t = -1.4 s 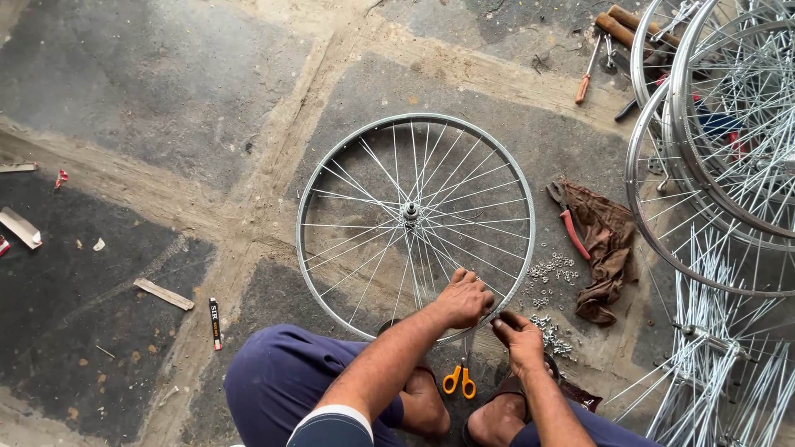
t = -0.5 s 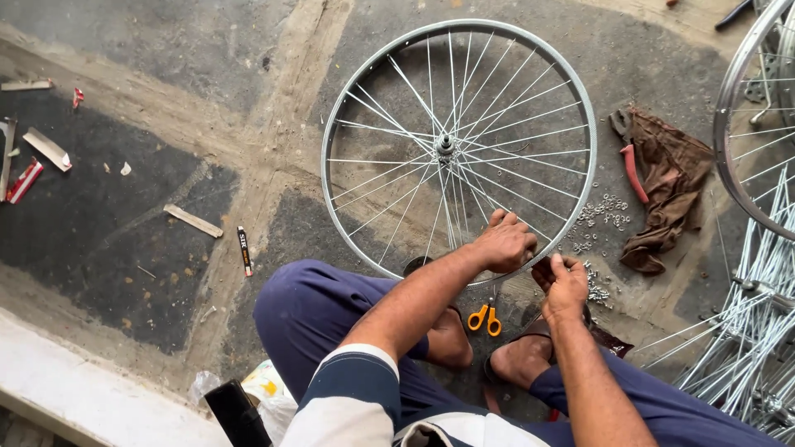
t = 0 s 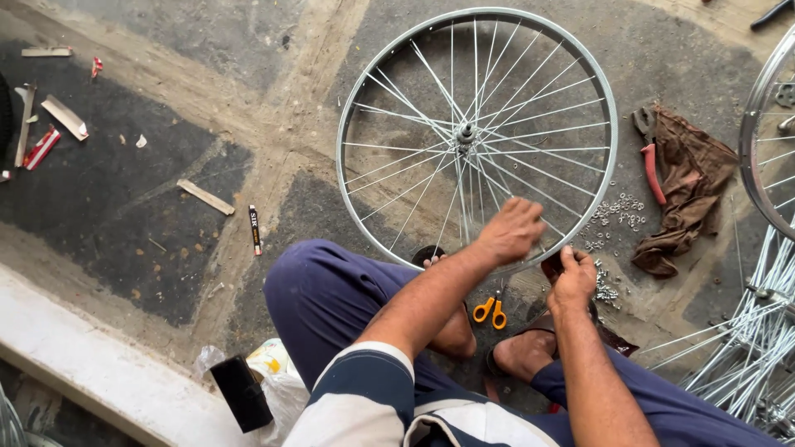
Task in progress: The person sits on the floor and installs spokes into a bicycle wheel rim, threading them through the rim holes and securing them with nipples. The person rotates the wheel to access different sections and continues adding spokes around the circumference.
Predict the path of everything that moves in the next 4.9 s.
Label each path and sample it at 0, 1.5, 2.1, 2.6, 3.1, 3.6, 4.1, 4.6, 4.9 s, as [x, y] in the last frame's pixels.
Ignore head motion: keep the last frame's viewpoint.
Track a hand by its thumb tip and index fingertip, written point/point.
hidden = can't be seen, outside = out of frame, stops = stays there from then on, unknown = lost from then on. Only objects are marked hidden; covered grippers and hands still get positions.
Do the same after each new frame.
silver spoked bicycle wheel: [473, 138] [469, 151] [485, 156] [489, 160] [478, 156] [484, 162] stops
left hand: [538, 234]/[536, 230] [466, 195]/[462, 191] [462, 236]/[455, 224] [475, 233]/[470, 236] [453, 198]/[459, 195] [454, 193]/[455, 196] [456, 196]/[452, 196] [479, 214]/[466, 202] [471, 219]/[477, 207]
right hand: [568, 248]/[569, 249] [576, 237]/[580, 241] [565, 232]/[573, 237] [477, 215]/[485, 218] [496, 253]/[504, 257] [509, 288]/[518, 292] [528, 192]/[539, 195] [522, 174]/[521, 179] [505, 201]/[515, 202]

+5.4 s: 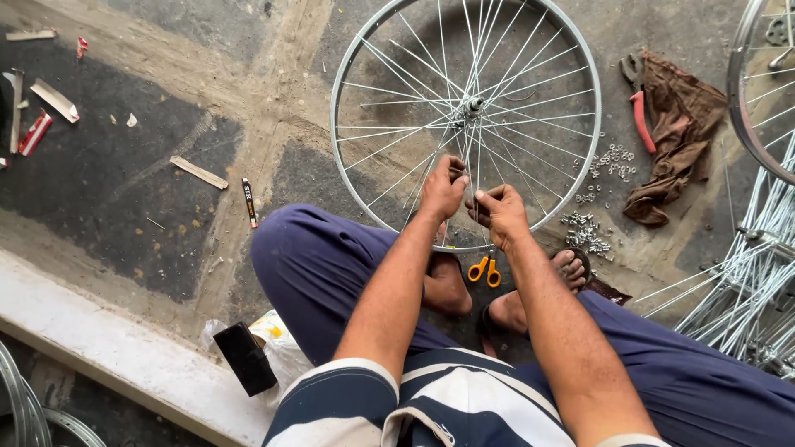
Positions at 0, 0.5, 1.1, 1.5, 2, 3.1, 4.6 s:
silver spoked bicycle wheel: [468, 114] [459, 128] [471, 131] [490, 131] [489, 108] [471, 119] [469, 133]
left hand: [465, 179]/[458, 168] [478, 189]/[480, 187] [519, 238]/[510, 234] [527, 245]/[515, 233] [535, 215]/[525, 205] [536, 217]/[538, 215] [531, 219]/[523, 216]
right hand: [480, 193]/[489, 194] [482, 222]/[491, 223] [540, 260]/[542, 261] [606, 254]/[612, 256] [597, 222]/[599, 219] [541, 220]/[540, 212] [540, 238]/[551, 238]

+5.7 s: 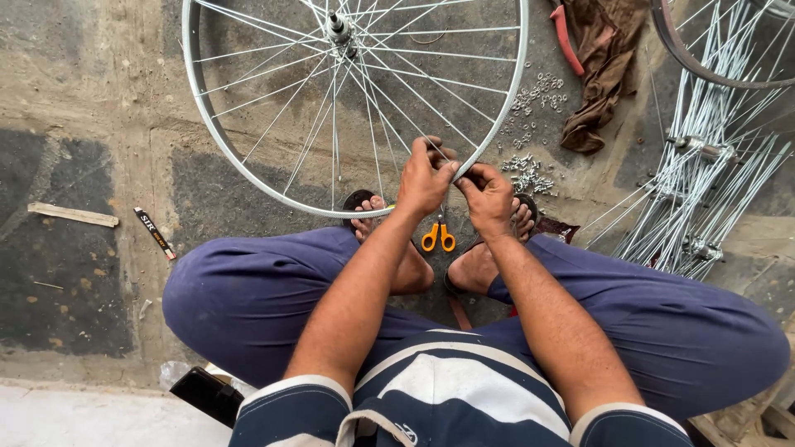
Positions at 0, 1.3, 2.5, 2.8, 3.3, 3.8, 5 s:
left hand: [455, 163]/[436, 143] [454, 164]/[434, 147] [454, 170]/[434, 153] [454, 169]/[436, 151] [458, 157]/[450, 155] [458, 163]/[463, 160] [449, 157]/[448, 154]
right hand: [461, 177]/[462, 167] [506, 153]/[504, 154] [518, 133]/[516, 131] [524, 122]/[518, 121] [511, 119]/[514, 119] [464, 170]/[462, 162] [486, 159]/[490, 155]

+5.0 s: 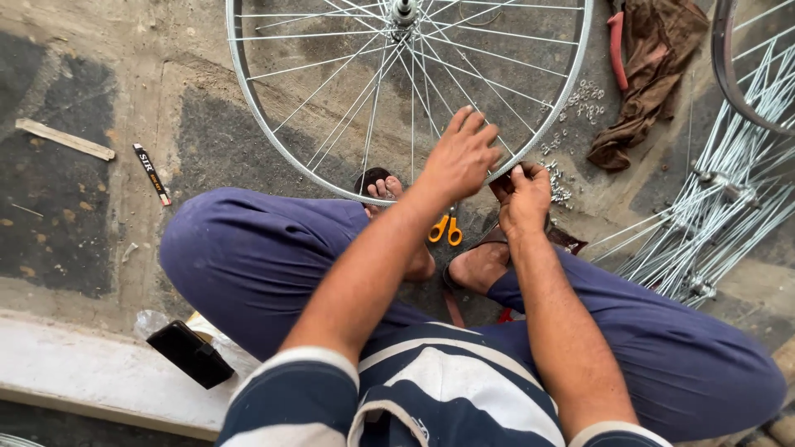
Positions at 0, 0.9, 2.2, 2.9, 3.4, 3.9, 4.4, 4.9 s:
silver spoked bicycle wheel: [406, 27] [413, 25] [400, 32] [407, 10] outside outside [396, 18] [420, 32]
left hand: [488, 160]/[488, 156] [501, 167]/[488, 171] [484, 157]/[475, 155] [488, 154]/[479, 148] [433, 78]/[406, 36] [414, 49]/[386, 34] [408, 108]/[417, 84] [512, 160]/[505, 159]
right hand: [518, 169]/[522, 166] [524, 164]/[530, 163] [488, 181]/[503, 180] [496, 176]/[506, 173] [500, 165]/[507, 158] [504, 169]/[512, 160] [506, 160]/[511, 151] [528, 166]/[533, 156]

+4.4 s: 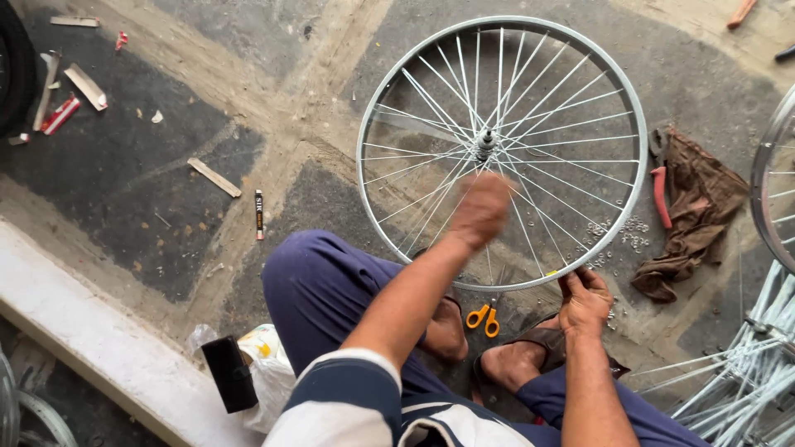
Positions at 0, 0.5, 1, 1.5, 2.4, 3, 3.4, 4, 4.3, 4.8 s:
silver spoked bicycle wheel: [498, 150] [519, 158] [511, 159] [504, 160] [500, 160] [503, 160] [499, 162] [498, 161] [499, 164] [501, 178]
left hand: [500, 206]/[511, 189] [583, 264]/[576, 263] [582, 276]/[587, 265] [576, 267]/[586, 260] [570, 274]/[568, 272] [563, 272]/[564, 275] [564, 276]/[562, 277] [576, 273]/[566, 274] [572, 262]/[577, 257] [399, 95]/[397, 87]
right hand: [574, 274]/[580, 267] [595, 279]/[601, 271] [586, 280]/[592, 275] [580, 282]/[586, 274] [577, 282]/[575, 277] [580, 272]/[581, 271] [582, 275]/[584, 275] [587, 277]/[588, 278] [582, 271]/[592, 270] [579, 279]/[599, 269]

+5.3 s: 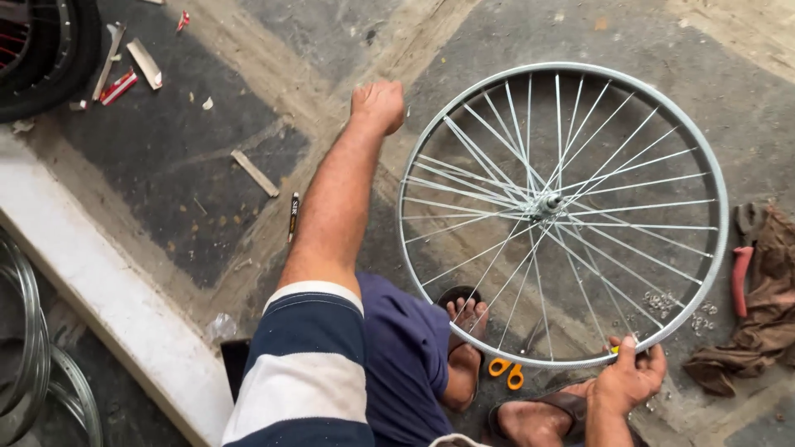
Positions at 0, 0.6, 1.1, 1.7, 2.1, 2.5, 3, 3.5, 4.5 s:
silver spoked bicycle wheel: [559, 212] [563, 198] [563, 206] [555, 204] [549, 206] [548, 205] [534, 196] [540, 198] [535, 206]
left hand: [386, 107]/[391, 105] [414, 227]/[410, 192] [398, 177]/[396, 158] [389, 191]/[400, 199] [391, 190]/[404, 193] [387, 195]/[396, 198] [387, 241]/[395, 238] [400, 167]/[398, 162] [402, 169]/[393, 169]
right hand: [629, 340]/[649, 338] [625, 322]/[649, 315] [605, 331]/[636, 321] [592, 367]/[624, 357] [594, 368]/[628, 359] [599, 366]/[633, 355] [593, 351]/[624, 338] [595, 348]/[625, 339] [591, 351]/[618, 341]

